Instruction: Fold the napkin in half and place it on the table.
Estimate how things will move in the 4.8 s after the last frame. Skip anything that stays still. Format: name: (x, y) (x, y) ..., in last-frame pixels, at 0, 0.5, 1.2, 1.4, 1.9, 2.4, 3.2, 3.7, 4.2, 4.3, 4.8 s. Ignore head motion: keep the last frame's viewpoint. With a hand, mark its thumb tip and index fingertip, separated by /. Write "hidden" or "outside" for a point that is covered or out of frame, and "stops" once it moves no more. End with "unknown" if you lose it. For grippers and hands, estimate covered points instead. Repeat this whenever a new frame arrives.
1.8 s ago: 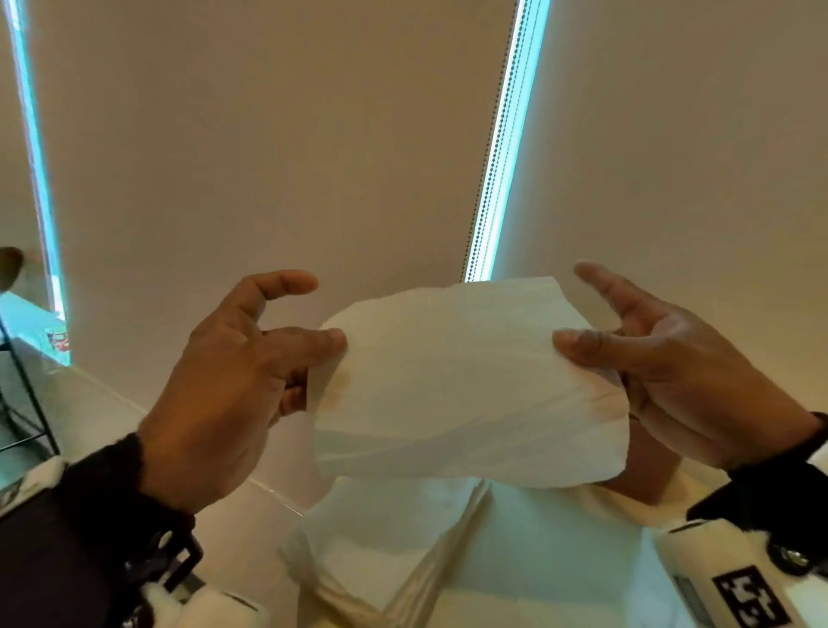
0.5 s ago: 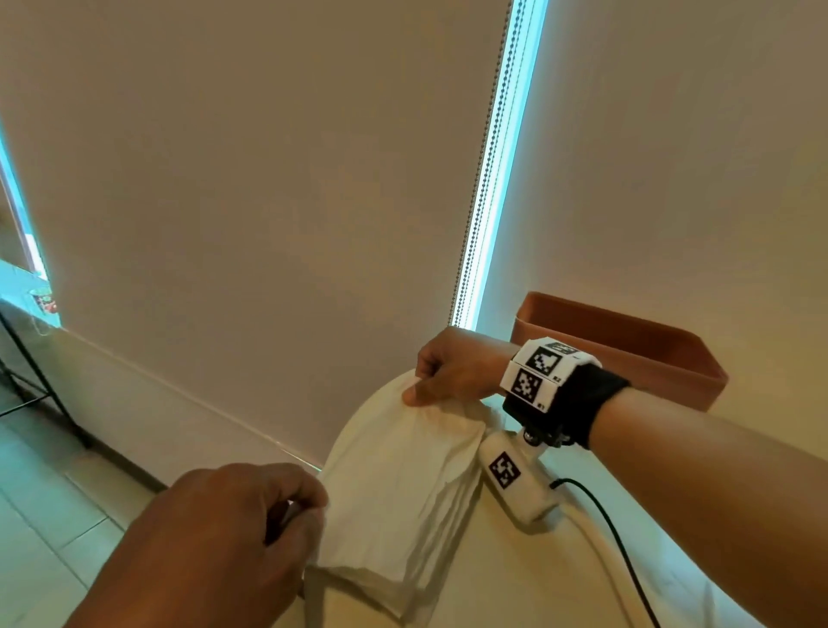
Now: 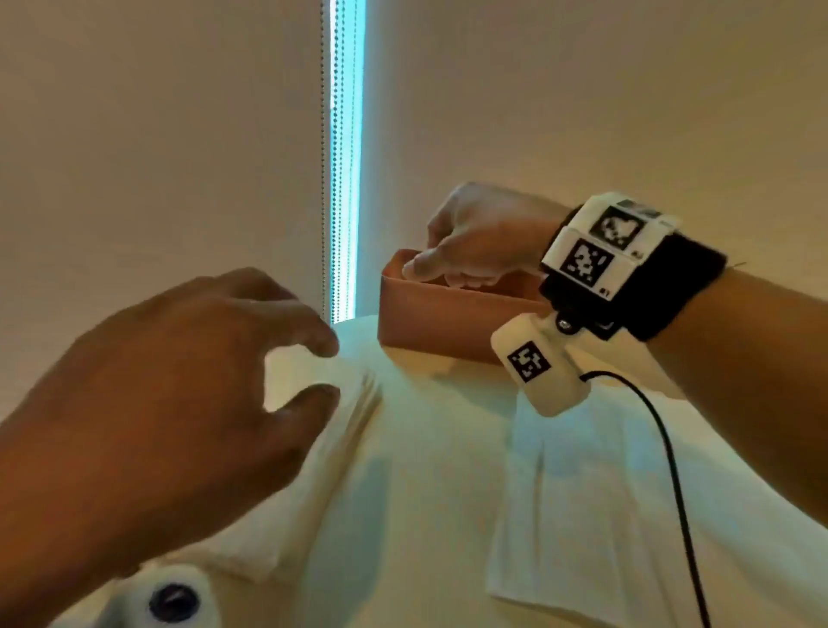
white paper napkin: (608, 511) (707, 477) (758, 383) (665, 280) (423, 377) (370, 344) (265, 419) (279, 450) (286, 348) stops
white paper napkin: hidden hidden (804, 548) (804, 548) (804, 548) (804, 548) (804, 548) (804, 548) (804, 548) (804, 548) (749, 498)
left hand: (352, 399)/(343, 368) outside/(678, 579) (660, 351)/(651, 317) (529, 203)/(537, 199) (318, 319)/(337, 251) (330, 330)/(339, 334) (146, 480)/(145, 452) (229, 469)/(204, 485) (482, 426)/(450, 391) (611, 483)/(598, 399) (645, 527)/(622, 537)
right hand: (400, 266)/(432, 276) outside/(654, 531) (760, 344)/(760, 376) (806, 187)/(710, 207) (533, 173)/(498, 144) (388, 169)/(338, 150) (301, 317)/(274, 283) (299, 372)/(324, 351) (462, 287)/(486, 296) (553, 332)/(572, 334) (726, 580)/(729, 577)

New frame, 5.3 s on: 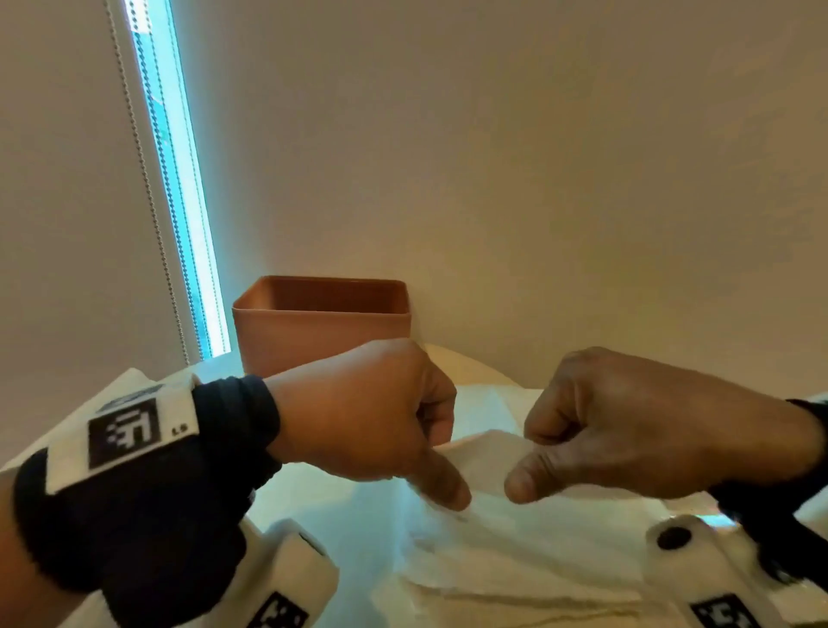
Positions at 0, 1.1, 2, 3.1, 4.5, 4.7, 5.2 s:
white paper napkin: (517, 486) (185, 314) outside (41, 537) (161, 421) stops
white paper napkin: hidden (408, 444) (408, 444) (408, 444) (508, 470) (507, 487) (459, 325)
left hand: (478, 488)/(446, 455) outside outside outside (504, 518)/(510, 520) (498, 485)/(492, 480) (404, 366)/(407, 320)
right hand: (496, 487)/(593, 464) (274, 178)/(254, 110) (254, 273)/(205, 236) (111, 402)/(110, 396) (526, 544)/(498, 530) (524, 492)/(524, 486) (465, 326)/(462, 334)

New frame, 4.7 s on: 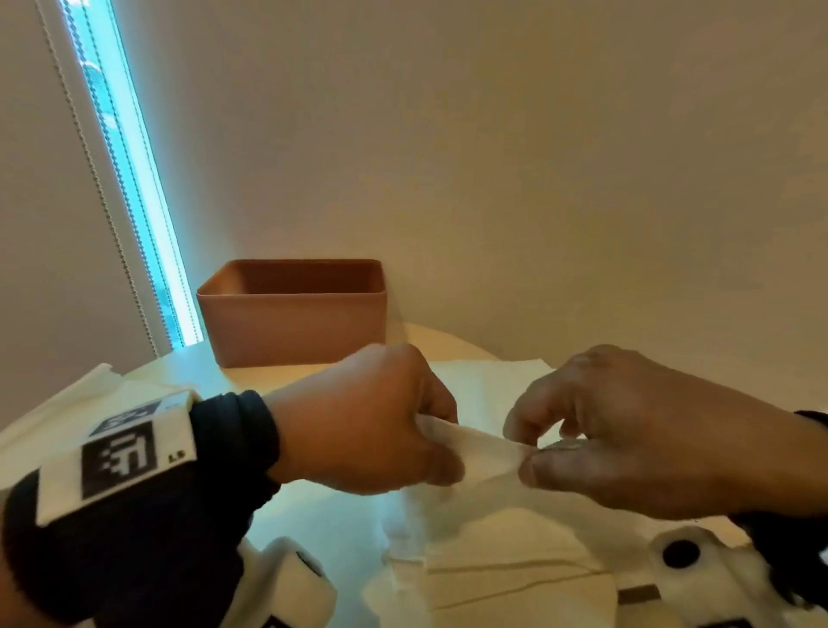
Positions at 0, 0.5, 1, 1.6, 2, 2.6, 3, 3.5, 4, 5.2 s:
white paper napkin: (485, 460) (427, 297) (254, 280) (45, 352) outside (42, 526) (53, 518) (69, 407) stops
white paper napkin: hidden (450, 487) (450, 487) (450, 487) (450, 487) (450, 487) (450, 487) (450, 487) (476, 444) (382, 401)
left hand: (474, 459)/(469, 454) (363, 340)/(369, 294) (4, 275)/(120, 274) outside outside outside outside (416, 503)/(415, 428) (446, 503)/(453, 509) (375, 312)/(375, 338)
right hand: (499, 464)/(501, 458) (427, 295)/(426, 304) (274, 180)/(261, 208) (122, 276)/(120, 217) (96, 126)/(85, 140) (79, 405)/(70, 395) (116, 393)/(152, 373) (417, 412)/(430, 391) (490, 538)/(491, 511) (430, 395)/(429, 372)

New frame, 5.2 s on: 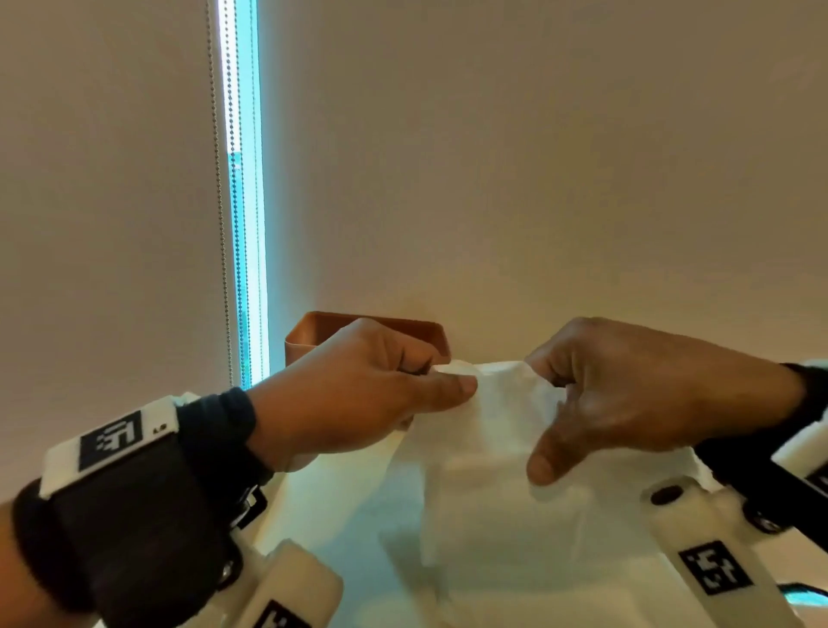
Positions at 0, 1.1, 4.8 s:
white paper napkin: (524, 479) (331, 359) (150, 506)
white paper napkin: hidden (421, 485) (501, 351)
left hand: (490, 394)/(468, 410) (148, 322)/(136, 235) (329, 339)/(361, 296)
right hand: (519, 470)/(517, 447) (387, 234)/(388, 178) (556, 231)/(503, 238)

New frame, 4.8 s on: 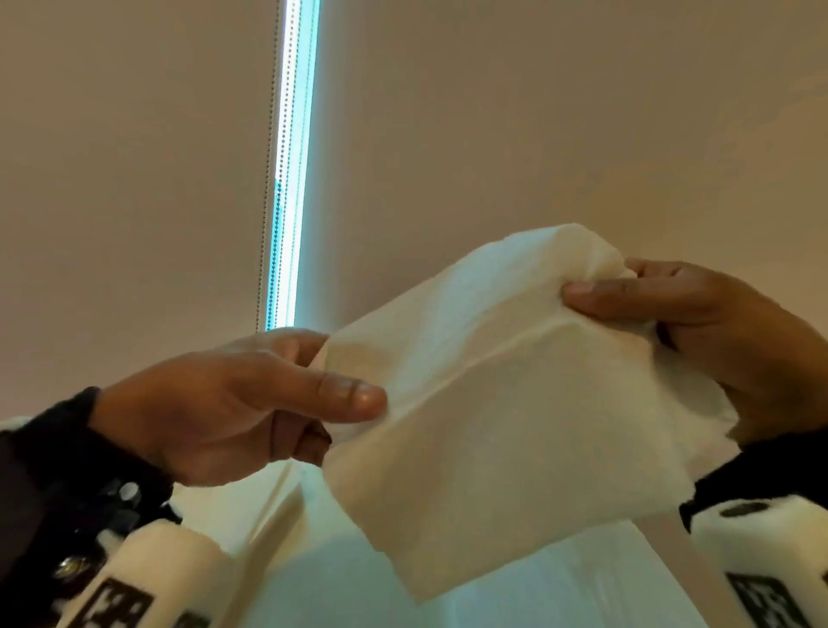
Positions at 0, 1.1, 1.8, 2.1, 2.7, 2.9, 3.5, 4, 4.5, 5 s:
white paper napkin: (524, 408) (293, 375) (161, 488) (157, 551) (267, 466) stops
white paper napkin: (582, 583) (582, 583) (582, 583) (582, 583) (582, 583) (582, 583) (609, 604) (637, 538) (503, 389) (341, 395)
left hand: (364, 382)/(393, 342) (194, 313)/(201, 320) (41, 491)/(76, 450) (99, 578)/(108, 592) (385, 513)/(366, 476) outside/(527, 545) outside (570, 460)/(565, 460) (357, 363)/(386, 360) (223, 353)/(249, 318)
right hand: (580, 302)/(530, 300) (418, 326)/(413, 332) (267, 392)/(263, 384) (211, 459)/(237, 453) (410, 383)/(435, 394) (546, 510)/(556, 503) outside (613, 500)/(627, 521) (599, 297)/(536, 292) (440, 363)/(438, 354)

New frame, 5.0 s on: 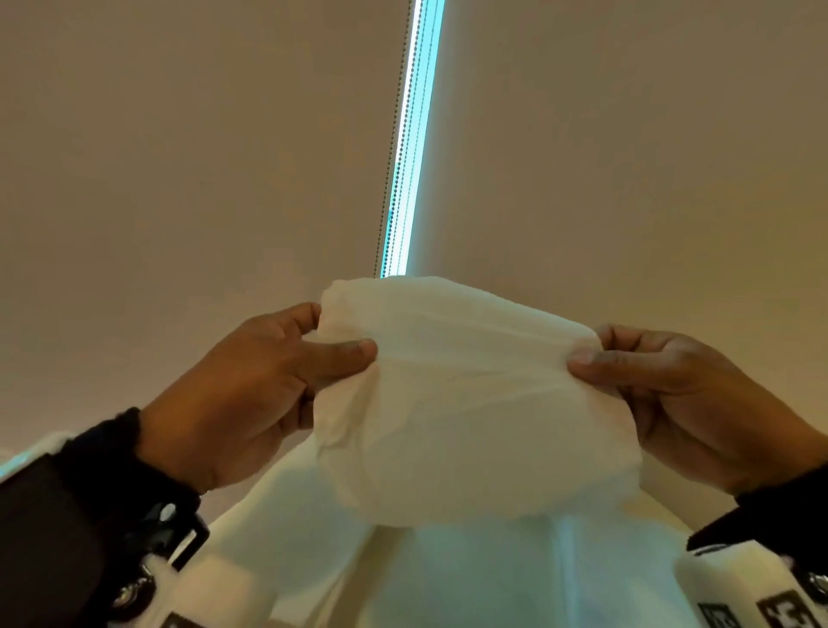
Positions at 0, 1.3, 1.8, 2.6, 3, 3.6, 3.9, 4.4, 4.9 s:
white paper napkin: (472, 401) (296, 519) (359, 455) stops
white paper napkin: (621, 570) (621, 570) (621, 570) outside outside outside outside (747, 515) (627, 409)
left hand: (370, 352)/(385, 321) (236, 584)/(229, 572) (304, 544)/(313, 485) outside outside (702, 625)/(690, 611) (707, 577)/(688, 566) (664, 508)/(655, 447) (449, 288)/(504, 321)
right hand: (579, 378)/(570, 368) (345, 448)/(337, 430) (417, 403)/(430, 407) outside outside outside (736, 623)/(749, 627) (773, 451)/(781, 479) (751, 335)/(645, 304)

